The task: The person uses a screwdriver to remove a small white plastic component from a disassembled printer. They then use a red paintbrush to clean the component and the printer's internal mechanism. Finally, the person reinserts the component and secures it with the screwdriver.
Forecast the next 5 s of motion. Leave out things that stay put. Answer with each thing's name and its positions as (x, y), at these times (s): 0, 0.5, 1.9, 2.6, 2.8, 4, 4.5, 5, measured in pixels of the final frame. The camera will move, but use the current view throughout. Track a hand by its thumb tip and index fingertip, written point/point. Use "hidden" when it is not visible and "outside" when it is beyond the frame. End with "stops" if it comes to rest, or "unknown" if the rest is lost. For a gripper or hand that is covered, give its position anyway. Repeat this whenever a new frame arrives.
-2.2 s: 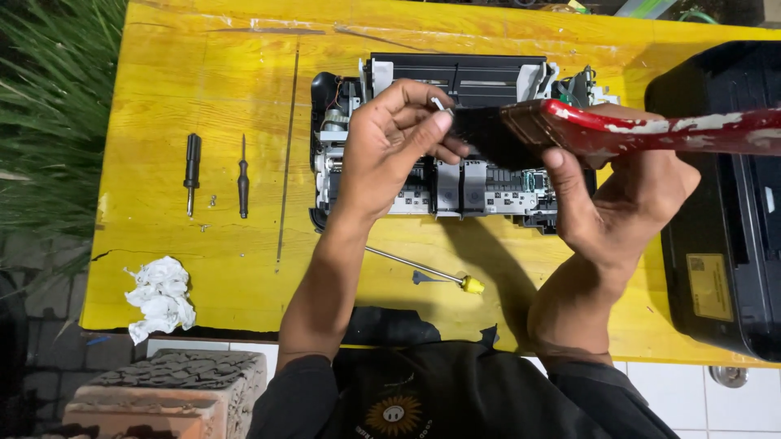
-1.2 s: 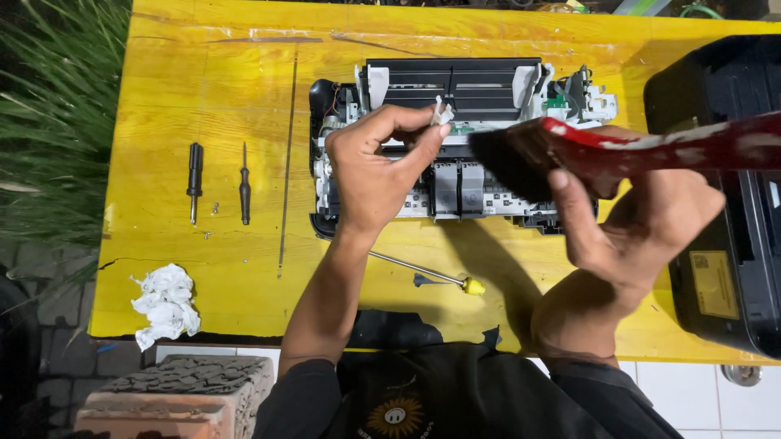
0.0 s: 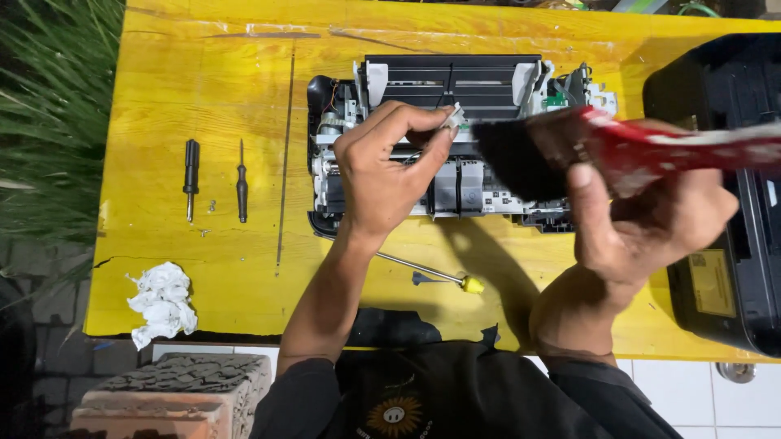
red paintbrush: (616, 149) (594, 186) (620, 179) (673, 174) (654, 175) (667, 160) (696, 160) (598, 192)
small white plastic component: (453, 118) (466, 132) (461, 136) (497, 157) (480, 134) (487, 165) (488, 164) (484, 158)
left hand: (448, 124)/(443, 123) (458, 136)/(452, 142) (459, 142)/(453, 131) (486, 161)/(482, 153) (474, 147)/(470, 135) (485, 172)/(485, 163) (489, 173)/(484, 162) (472, 154)/(467, 163)
right hand: (591, 166)/(644, 128) (519, 159)/(574, 103) (561, 157)/(585, 104) (615, 152)/(665, 87) (597, 165)/(627, 104) (619, 134)/(660, 76) (655, 130)/(696, 72) (496, 165)/(490, 159)

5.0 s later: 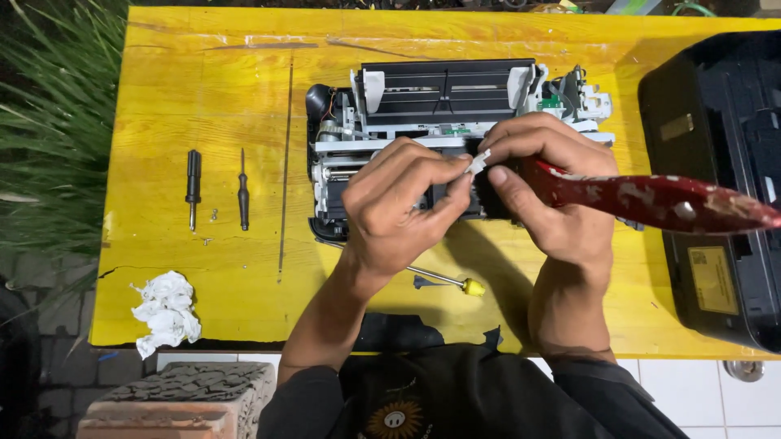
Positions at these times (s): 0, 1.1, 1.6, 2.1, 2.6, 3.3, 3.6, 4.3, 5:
red paintbrush: (592, 193) (611, 179) (593, 194) (617, 176) (602, 214) (610, 196) (605, 200) (625, 208) (565, 228)
small white plastic component: (478, 162) (469, 153) (457, 145) (456, 137) (455, 128) (457, 133) (434, 139) (456, 147) (438, 142)
left hand: (467, 158)/(462, 167) (457, 152)/(455, 159) (444, 146)/(444, 155) (451, 140)/(445, 139) (451, 139)/(442, 117) (460, 148)/(454, 126) (448, 141)/(445, 129) (458, 159)/(458, 132) (433, 155)/(425, 139)
right hand: (490, 169)/(485, 162) (600, 146)/(547, 118) (607, 184)/(555, 125) (649, 166)/(600, 109) (586, 188)/(544, 162) (622, 170)/(569, 133) (616, 174)/(565, 137) (660, 223)/(603, 134) (524, 227)/(512, 168)

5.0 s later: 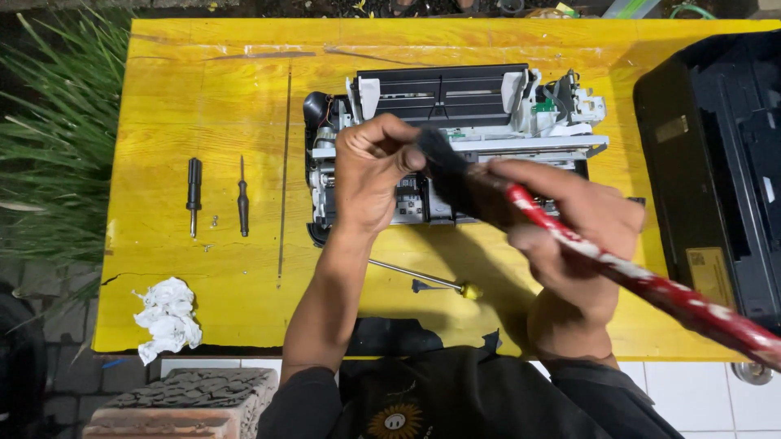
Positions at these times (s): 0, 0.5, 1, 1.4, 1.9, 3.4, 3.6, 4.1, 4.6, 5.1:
red paintbrush: (555, 229) (611, 208) (602, 225) (601, 211) (583, 201) (574, 226) (559, 216) (570, 262) (548, 272) (548, 263)
small white plastic component: (431, 146) (416, 143) (429, 157) (439, 141) (433, 132) (433, 135) (422, 126) (504, 185) (526, 241) (536, 260)
left hand: (426, 160)/(418, 144) (421, 154)/(427, 125) (420, 155)/(426, 149) (433, 148)/(438, 130) (435, 143)/(445, 122) (431, 146)/(439, 112) (421, 135)/(427, 105) (508, 192)/(510, 169) (528, 241)/(532, 214) (538, 257)/(544, 247)
right hand: (514, 229)/(503, 171) (617, 209)/(609, 132) (602, 238)/(564, 164) (594, 216)/(568, 147) (575, 201)/(550, 137) (569, 236)/(547, 170) (534, 203)/(518, 165) (544, 247)/(546, 233) (549, 278)/(541, 282) (553, 274)/(543, 286)

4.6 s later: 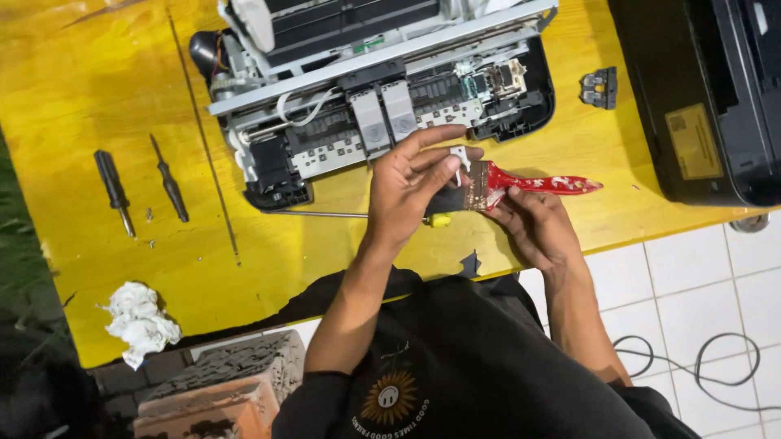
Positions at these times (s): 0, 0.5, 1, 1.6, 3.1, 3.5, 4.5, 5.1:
small white plastic component: (460, 161) (483, 178) (471, 181) (451, 186) (586, 111) stops
left hand: (461, 161)/(464, 127) (483, 174)/(491, 160) (466, 178)/(469, 169) (445, 197)/(444, 177) (475, 217)/(475, 189) (480, 224)/(486, 188) (372, 172)/(376, 163) (251, 110)/(247, 103)
right hand: (511, 191)/(504, 197) (515, 185)/(508, 200) (493, 188)/(502, 196) (452, 183)/(457, 174) (592, 126)/(597, 120) (540, 141)/(540, 135) (498, 129)/(494, 121) (470, 60)/(473, 55)

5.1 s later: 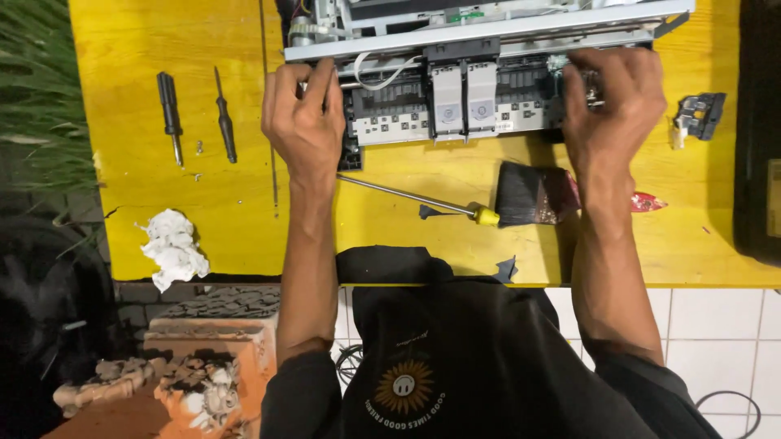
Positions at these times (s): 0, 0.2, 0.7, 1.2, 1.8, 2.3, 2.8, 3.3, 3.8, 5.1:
printer cartridge carriage: (464, 98) (464, 98) (464, 98) (464, 98) (492, 98) (504, 99) stops
left hand: (328, 65)/(327, 57) (339, 67)/(330, 57) (345, 68)/(348, 55) (342, 65)/(343, 63) (290, 79)/(302, 68) (295, 63)/(304, 84) (296, 62)/(303, 82) (289, 69)/(292, 99) (302, 70)/(295, 77) (307, 71)/(292, 69)
right hand: (574, 57)/(581, 52) (539, 51)/(550, 37) (559, 34)/(566, 30) (560, 32)/(564, 41) (545, 34)/(547, 40) (542, 38)/(547, 40) (546, 34)/(550, 41) (551, 35)/(540, 39) (556, 34)/(560, 41) (568, 40)/(572, 43)

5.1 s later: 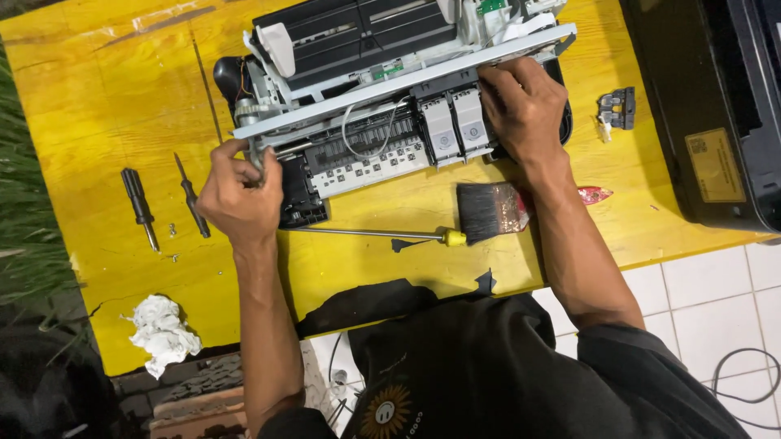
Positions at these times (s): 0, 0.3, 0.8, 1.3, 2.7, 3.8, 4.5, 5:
thin black drive belt: hidden hidden (341, 159) (351, 166) (358, 163) (353, 169) (349, 181) (343, 173)
left hand: (258, 144)/(243, 145) (305, 145)/(290, 133) (313, 187)/(311, 192) (314, 197)/(303, 188) (331, 198)/(326, 192) (311, 204)/(304, 195) (291, 229)/(281, 218) (304, 209)/(307, 210)
right hand: (483, 72)/(487, 74) (520, 65)/(520, 64) (578, 38)/(574, 32) (575, 50)/(575, 49) (547, 57)/(544, 55) (552, 98)/(543, 93) (538, 91)/(537, 88) (521, 97)/(521, 89)

